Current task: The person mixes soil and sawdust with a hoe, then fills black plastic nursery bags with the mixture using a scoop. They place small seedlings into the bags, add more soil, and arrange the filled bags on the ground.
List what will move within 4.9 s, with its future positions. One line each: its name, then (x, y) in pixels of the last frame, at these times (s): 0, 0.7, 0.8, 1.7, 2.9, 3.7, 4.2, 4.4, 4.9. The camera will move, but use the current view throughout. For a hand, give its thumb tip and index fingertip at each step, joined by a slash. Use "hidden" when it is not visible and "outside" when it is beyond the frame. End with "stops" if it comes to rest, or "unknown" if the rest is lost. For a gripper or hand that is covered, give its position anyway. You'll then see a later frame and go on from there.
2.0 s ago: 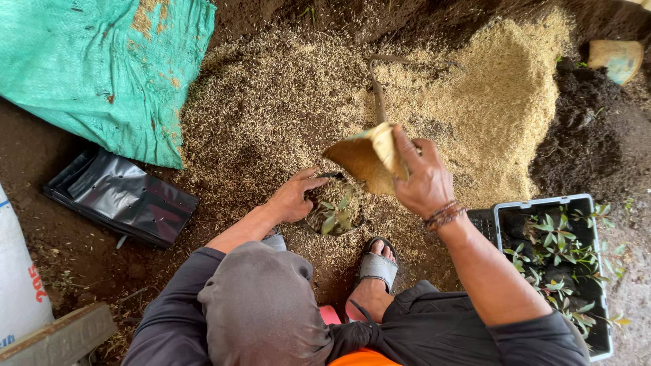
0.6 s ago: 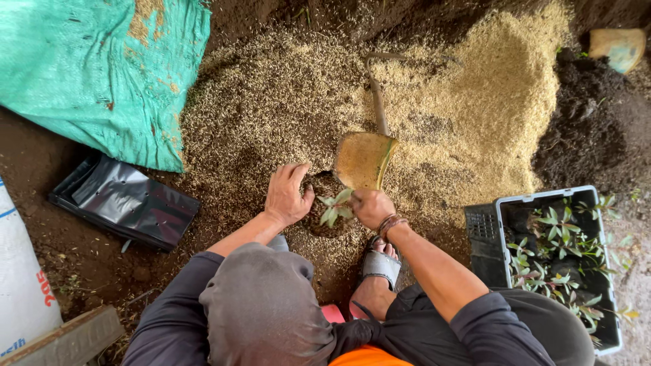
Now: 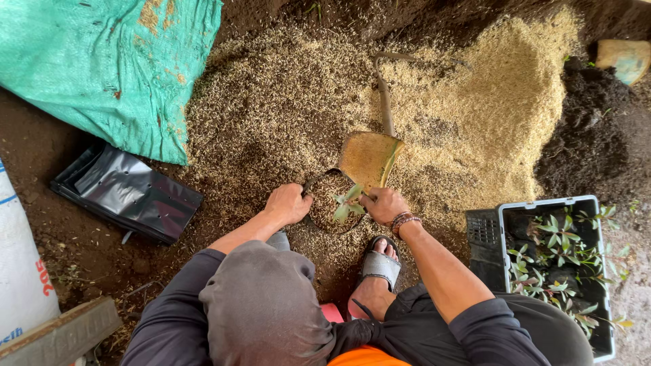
tan and blue plastic scoop: (369, 160) (368, 160) (368, 156) (326, 111) (361, 157) (378, 97) stops
black nursery bag with seedling: (335, 202) (328, 200) (328, 200) (328, 200) (333, 197) (318, 204) (323, 199) stops
left hand: (306, 200)/(300, 205) (293, 177)/(287, 194) (274, 169)/(271, 180) (256, 150)/(221, 134) (309, 175)/(322, 154) (288, 180)/(283, 170) (302, 207)/(295, 222) (303, 205)/(297, 219) (298, 211)/(293, 217)
right hand: (362, 197)/(367, 205) (374, 164)/(380, 175) (380, 164)/(392, 169) (343, 116)/(352, 75) (387, 172)/(389, 120) (342, 200)/(328, 178) (333, 218)/(327, 202) (342, 226)/(326, 208) (330, 230)/(319, 223)

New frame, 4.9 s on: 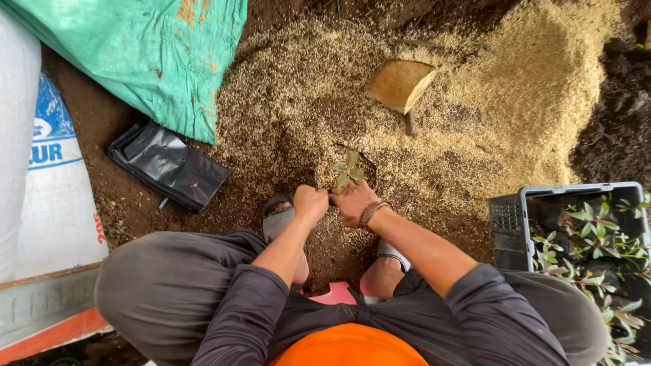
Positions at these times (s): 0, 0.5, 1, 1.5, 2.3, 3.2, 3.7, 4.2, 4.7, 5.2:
left hand: (323, 193)/(319, 199) (350, 202)/(355, 206) (335, 169)/(324, 147) (332, 157)/(335, 149) (318, 160)/(317, 152) (320, 175)/(304, 162) (303, 156)/(299, 153) (291, 134)/(289, 141) (319, 129)/(325, 127) (324, 161)/(339, 147)
right hand: (351, 206)/(341, 200) (366, 206)/(370, 205) (366, 176)/(360, 168) (361, 175)/(352, 164) (331, 172)/(328, 160) (360, 163)/(367, 176) (333, 138)/(347, 126) (298, 129)/(302, 134) (346, 118)/(344, 134) (346, 156)/(340, 154)

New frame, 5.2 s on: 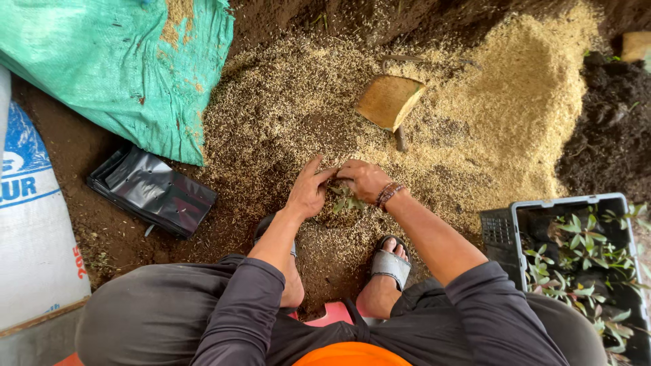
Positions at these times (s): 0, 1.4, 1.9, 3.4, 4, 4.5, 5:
black nursery bag with seedling: (337, 201) (339, 195) (464, 174) outside outside outside hidden
left hand: (320, 184)/(335, 170) (313, 200)/(309, 205) (438, 155)/(421, 164) outside outside/(631, 352) outside/(648, 347) (642, 361)/(615, 343)
right hand: (342, 180)/(336, 177) (364, 224)/(364, 217) (491, 205)/(490, 210) outside outside outside outside

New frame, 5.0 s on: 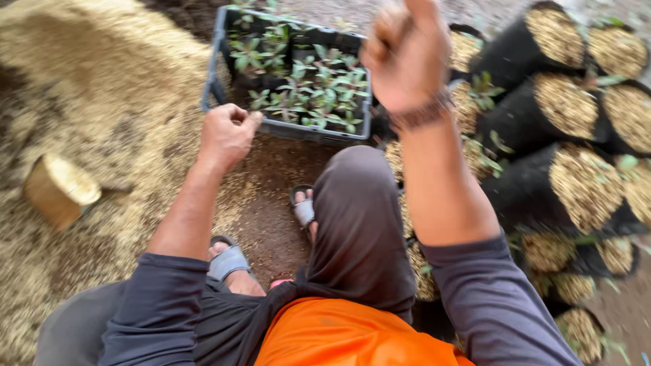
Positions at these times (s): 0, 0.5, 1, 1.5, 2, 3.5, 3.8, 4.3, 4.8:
tan and blue plastic scoop: (61, 190) (61, 190) (61, 190) (63, 191) (56, 275) (83, 359) (68, 266) (183, 273) (183, 273)
short wooden-handled hoe: (115, 187) (115, 187) (115, 187) (115, 187) (115, 187) (115, 187) (115, 187) (115, 187) (86, 173)
left hand: (258, 115)/(249, 124) (127, 157)/(120, 171) outside outside outside outside outside outside (66, 308)/(21, 307)
right hand: outside/(408, 34) (180, 142)/(199, 153) (170, 222)/(167, 201) (78, 235)/(43, 222) (16, 271)/(26, 266) (47, 341)/(75, 325) (52, 251)/(83, 237) (139, 238)/(155, 232) (104, 182)/(104, 175)

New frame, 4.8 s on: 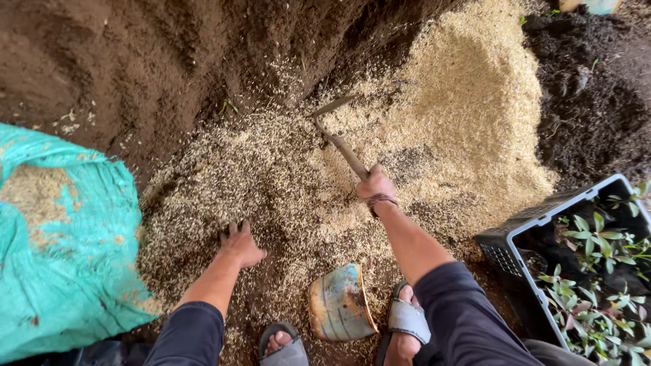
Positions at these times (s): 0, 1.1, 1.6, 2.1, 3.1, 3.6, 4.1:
short wooden-handled hoe: (341, 145) (448, 117) (415, 94) (463, 94) (420, 120) (366, 135) (396, 115)
left hand: (264, 254)/(243, 219) (256, 261)/(246, 217) (268, 262)/(244, 223) (263, 263)/(244, 223) (269, 263)/(247, 226) (265, 262)/(248, 232) (268, 262)/(246, 227)
right hand: (366, 186)/(369, 178) (407, 143)/(423, 139) (397, 150)/(406, 141) (433, 140)/(438, 128) (369, 172)/(382, 161) (355, 178)/(365, 164) (369, 142)/(375, 141)

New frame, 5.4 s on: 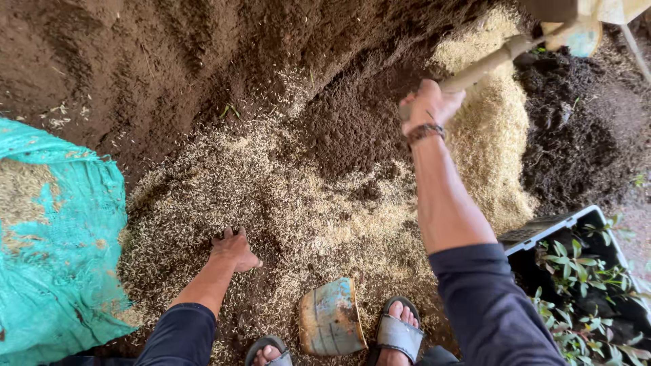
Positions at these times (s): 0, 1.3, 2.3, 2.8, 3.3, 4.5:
short wooden-handled hoe: (498, 58) (454, 180) (397, 164) (369, 164) (403, 213) (424, 133)
right hand: (423, 96)/(459, 95) (403, 218)/(410, 210) (367, 207)/(383, 197) (354, 212)/(371, 190) (359, 236)/(367, 232) (372, 171)/(390, 163)

